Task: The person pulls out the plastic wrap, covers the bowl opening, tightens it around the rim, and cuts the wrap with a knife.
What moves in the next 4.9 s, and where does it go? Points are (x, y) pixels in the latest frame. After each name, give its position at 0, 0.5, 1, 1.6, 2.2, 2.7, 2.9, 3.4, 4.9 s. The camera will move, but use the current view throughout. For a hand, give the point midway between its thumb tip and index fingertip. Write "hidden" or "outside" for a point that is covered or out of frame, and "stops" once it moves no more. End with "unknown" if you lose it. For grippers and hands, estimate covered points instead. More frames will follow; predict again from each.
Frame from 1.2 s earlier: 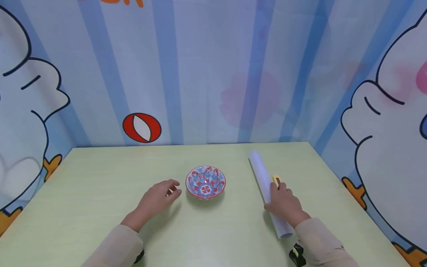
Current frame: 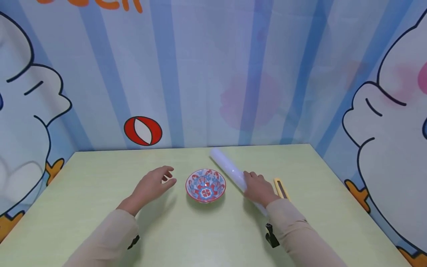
roll of clear plastic wrap: (239, 180) (223, 171) (213, 170) (212, 171) stops
left hand: (178, 172) (185, 165) (193, 163) (190, 166) (185, 167) (185, 166) (185, 167) (184, 168) (186, 164)
right hand: (242, 178) (233, 175) (227, 172) (234, 171) stops

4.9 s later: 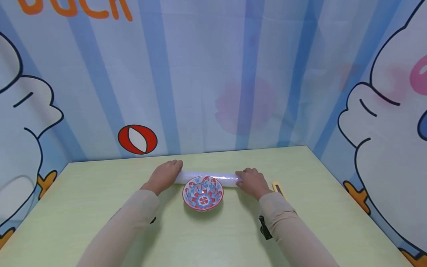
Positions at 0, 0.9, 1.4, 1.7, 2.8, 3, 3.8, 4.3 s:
left hand: (182, 170) (184, 168) (183, 168) (183, 168) (178, 170) (177, 169) (175, 165) (173, 164)
right hand: (234, 174) (227, 177) (229, 173) (233, 177) (232, 168) (232, 168) (232, 162) (232, 160)

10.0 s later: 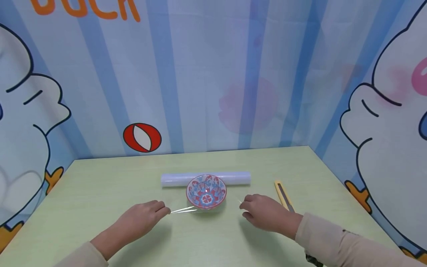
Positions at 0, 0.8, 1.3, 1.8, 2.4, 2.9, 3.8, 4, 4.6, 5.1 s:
left hand: (167, 209) (173, 211) (174, 206) (176, 204) (182, 192) (186, 186) (189, 189) (188, 188) (199, 193) (204, 194)
right hand: (241, 206) (237, 207) (233, 202) (234, 198) (229, 190) (226, 186) (224, 187) (225, 186) (224, 190) (223, 194)

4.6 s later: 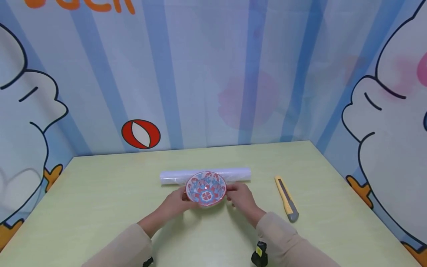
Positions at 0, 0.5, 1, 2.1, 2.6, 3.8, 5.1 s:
roll of clear plastic wrap: (206, 174) (206, 174) (206, 174) (207, 174) (211, 175) (220, 183) (231, 193)
left hand: (198, 190) (204, 190) (198, 191) (200, 189) (196, 188) (191, 184) (193, 181)
right hand: (224, 187) (223, 190) (222, 188) (237, 172) (239, 177) (241, 196) (235, 222)

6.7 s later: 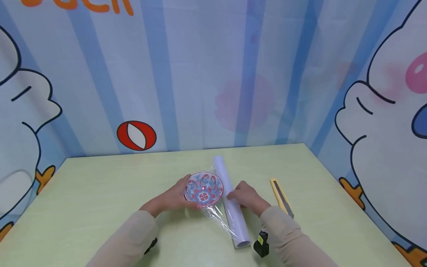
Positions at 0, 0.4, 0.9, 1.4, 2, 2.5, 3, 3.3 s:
roll of clear plastic wrap: (230, 197) (232, 196) (230, 196) (235, 198) (237, 198) (239, 199) stops
right hand: (230, 190) (233, 187) (231, 190) (235, 189) (235, 191) (238, 191) stops

